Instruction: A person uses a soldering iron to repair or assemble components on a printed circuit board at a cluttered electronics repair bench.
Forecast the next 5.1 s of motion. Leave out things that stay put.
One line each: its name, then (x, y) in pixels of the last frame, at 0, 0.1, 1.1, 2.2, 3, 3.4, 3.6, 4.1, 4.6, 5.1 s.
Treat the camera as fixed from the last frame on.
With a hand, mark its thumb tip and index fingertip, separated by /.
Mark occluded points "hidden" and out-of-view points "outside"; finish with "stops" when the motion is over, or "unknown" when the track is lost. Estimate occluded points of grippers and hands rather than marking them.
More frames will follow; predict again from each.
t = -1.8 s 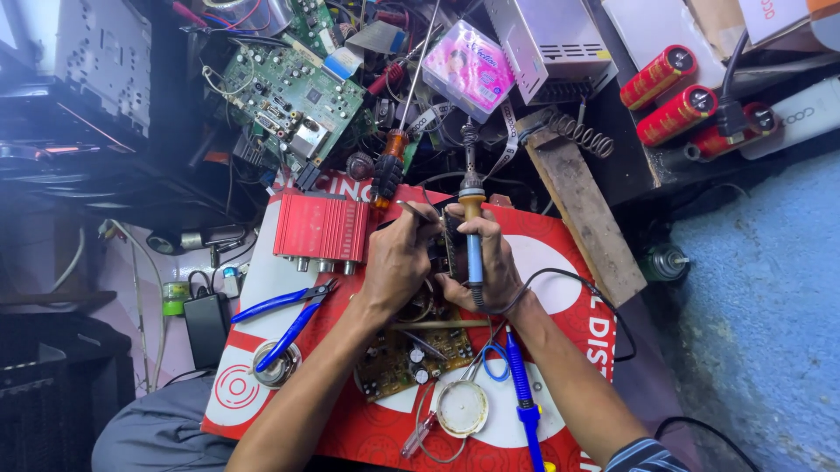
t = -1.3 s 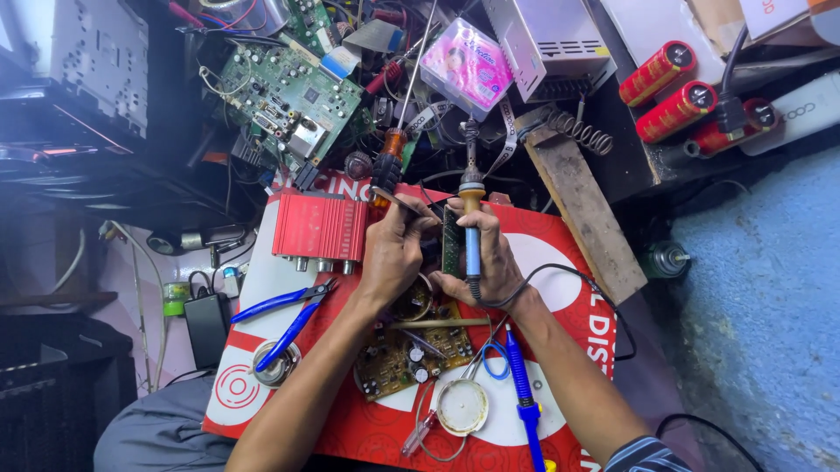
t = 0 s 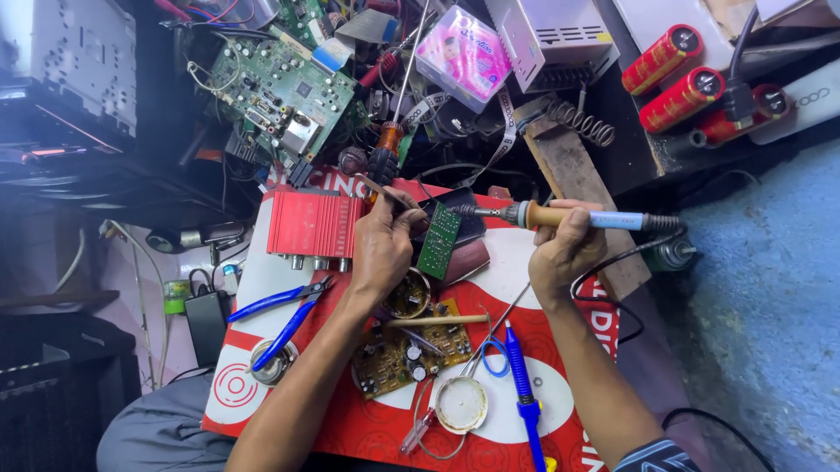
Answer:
soldering iron with blue and orange handle: (558, 216) (558, 216) (541, 218) (543, 214) (543, 214) (540, 205) stops
right hand: (583, 208)/(552, 205) (584, 208)/(551, 207) (561, 201)/(530, 210) (568, 201)/(536, 208) (570, 200)/(538, 207) (555, 185)/(534, 204) (556, 183)/(533, 201) (534, 180)/(533, 198) (543, 180)/(532, 201) (545, 178)/(532, 199)

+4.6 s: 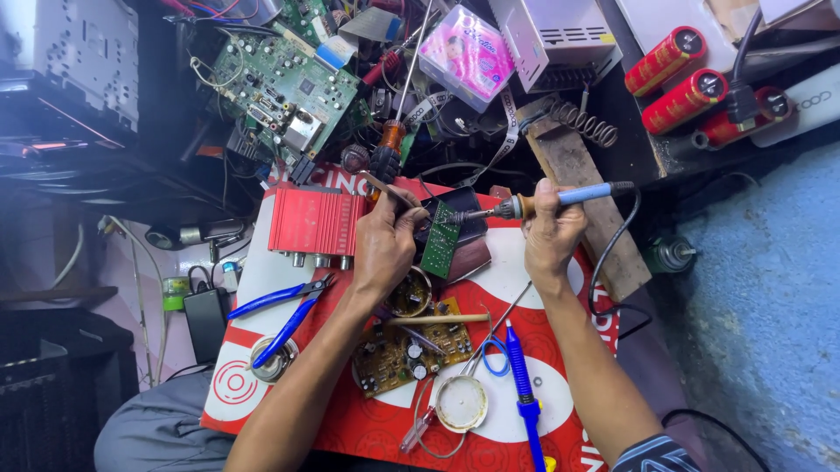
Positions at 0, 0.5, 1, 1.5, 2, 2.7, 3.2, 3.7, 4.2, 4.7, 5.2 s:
soldering iron with blue and orange handle: (538, 203) (538, 202) (536, 201) (534, 201) (534, 200) (535, 201) (535, 205) (545, 205) (546, 206) (516, 218) (492, 217)
right hand: (546, 180)/(534, 202) (548, 178)/(535, 200) (543, 180)/(530, 201) (542, 180)/(529, 202) (541, 172)/(533, 203) (538, 175)/(537, 205) (539, 181)/(536, 206) (554, 182)/(544, 206) (571, 188)/(541, 198) (502, 242)/(511, 203) (465, 234)/(468, 222)

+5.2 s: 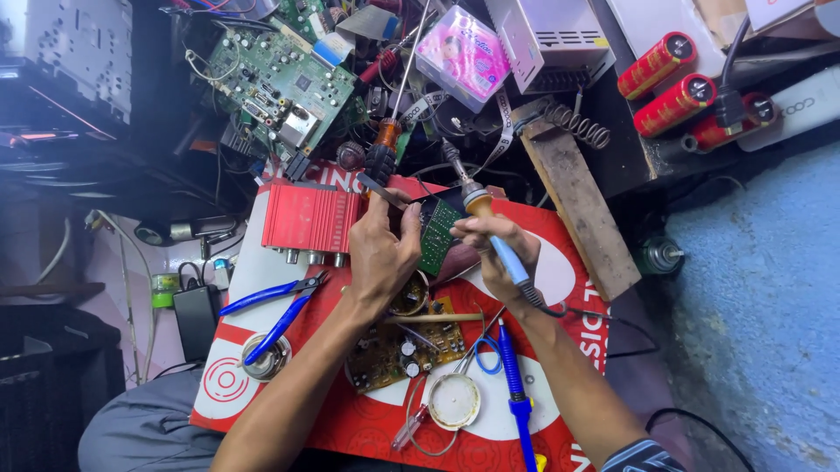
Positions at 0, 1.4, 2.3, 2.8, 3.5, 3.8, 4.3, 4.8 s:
soldering iron with blue and orange handle: (488, 220) (500, 209) (503, 208) (504, 208) (518, 208) (525, 210) (519, 212) (510, 216)
small green and tan circuit board: (440, 237) (454, 235) (456, 233) (454, 234) (459, 232) (462, 232) (458, 238) (455, 232)
metal tweezers: (386, 194) (390, 216) (413, 246) (403, 234) (378, 216) (383, 224) (381, 231) (390, 235)
left hand: (417, 205)/(410, 202) (432, 219)/(427, 214) (452, 236)/(452, 227) (440, 230)/(438, 218) (421, 218)/(414, 207) (429, 226)/(421, 213) (429, 226)/(423, 214) (435, 228)/(428, 218)
right hand: (461, 237)/(464, 225) (439, 274)/(487, 222) (431, 275)/(486, 224) (431, 279)/(489, 227) (435, 275)/(503, 222) (437, 279)/(509, 225) (435, 290)/(503, 231) (428, 281)/(494, 233)

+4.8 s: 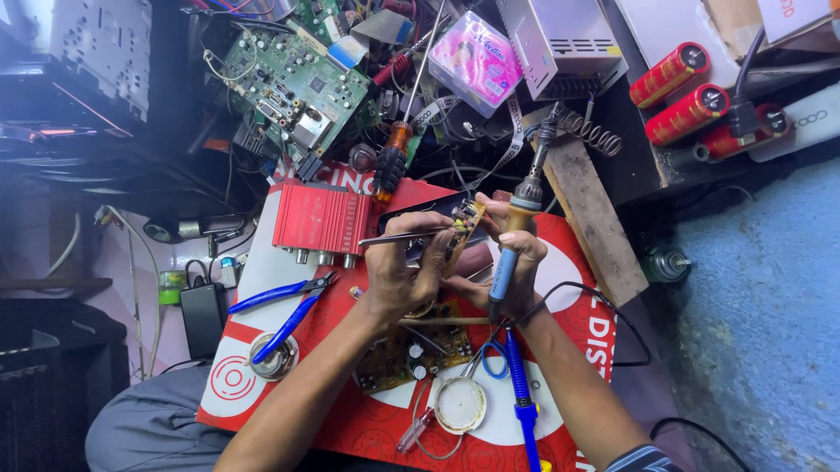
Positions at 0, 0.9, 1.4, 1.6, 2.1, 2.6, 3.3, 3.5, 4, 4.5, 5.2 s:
soldering iron with blue and orange handle: (518, 220) (527, 216) (529, 217) (531, 217) (535, 216) (535, 215) (529, 213) (526, 213) (502, 223) stops
small green and tan circuit board: (463, 236) (468, 238) (474, 242) (474, 243) (480, 248) (482, 251) (482, 246) (468, 239) (451, 225) stops
metal tweezers: (399, 237) (403, 232) (441, 226) (451, 230) (451, 243) (450, 251) (454, 255) (431, 212) (410, 187) (410, 187) (403, 189)
left hand: (444, 231)/(438, 221) (444, 225)/(443, 220) (454, 236)/(463, 219) (459, 239)/(467, 217) (456, 246)/(472, 220) (465, 252)/(481, 229) (480, 263)/(480, 248) (463, 244)/(466, 226) (445, 218)/(446, 216) (445, 214)/(445, 215) (439, 209)/(440, 215)
right hand: (435, 284)/(502, 238) (441, 284)/(512, 232) (453, 289)/(513, 235) (460, 287)/(517, 232) (480, 285)/(524, 228) (486, 285)/(525, 225) (496, 277)/(518, 219) (477, 283)/(515, 224) (453, 259)/(490, 235) (466, 253)/(490, 236) (466, 261)/(495, 231)

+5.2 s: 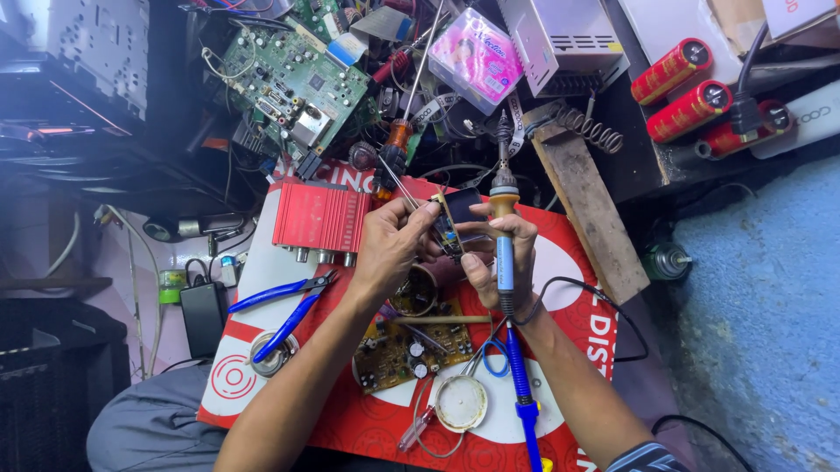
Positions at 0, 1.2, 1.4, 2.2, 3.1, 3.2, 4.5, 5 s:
small green and tan circuit board: (446, 226) (449, 229) (451, 229) (461, 219) (459, 219) (460, 219) (458, 229) (464, 226)
metal tweezers: (400, 186) (410, 190) (409, 187) (433, 253) (447, 262) (442, 261) (404, 199) (437, 229)
left hand: (436, 206)/(437, 212) (446, 211)/(444, 220) (443, 210)/(445, 212) (462, 244)/(465, 227) (465, 250)/(467, 234) (464, 250)/(466, 234) (436, 209)/(446, 213) (447, 232)/(460, 237)
right hand: (464, 258)/(492, 228) (458, 265)/(493, 223) (458, 263)/(493, 219) (464, 255)/(504, 213) (457, 247)/(503, 210) (457, 248)/(502, 210) (442, 263)/(489, 224) (435, 262)/(493, 218)

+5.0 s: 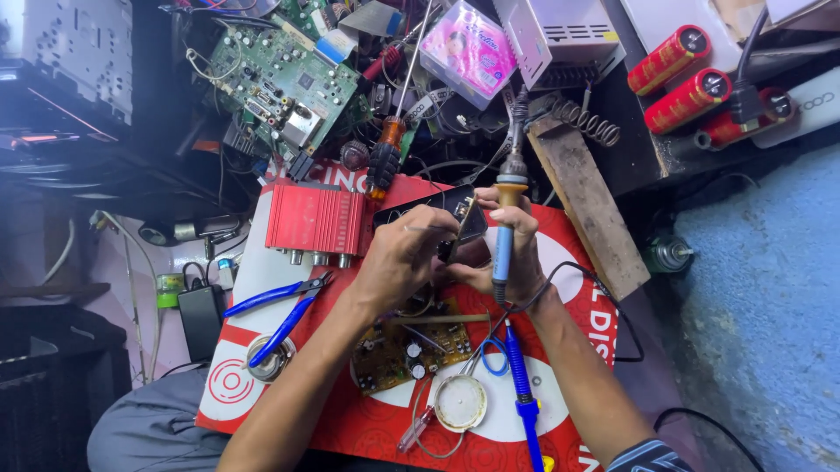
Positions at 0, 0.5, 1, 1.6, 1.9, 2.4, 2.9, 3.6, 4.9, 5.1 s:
soldering iron with blue and orange handle: (508, 206) (528, 214) (505, 207) (484, 206) (487, 211) (495, 213) (570, 210) (554, 215) (585, 211) (594, 211)
metal tweezers: (433, 228) (444, 272) (427, 224) (402, 200) (388, 194) (387, 191) (385, 190) (382, 188) (468, 272) (483, 295)
left hand: (443, 230)/(457, 236) (461, 257)/(470, 238) (446, 223)/(453, 225) (431, 208)/(437, 212) (421, 200)/(431, 206) (422, 200)/(429, 206) (419, 199)/(426, 205) (416, 198)/(423, 204) (466, 250)/(473, 251) (480, 263)/(485, 257)
right hand: (433, 261)/(491, 216) (436, 251)/(505, 222) (438, 256)/(491, 221) (429, 257)/(472, 216) (433, 265)/(475, 225) (454, 254)/(480, 225) (580, 206)/(565, 197) (581, 202)/(547, 209) (622, 199)/(581, 203) (631, 202)/(586, 204)

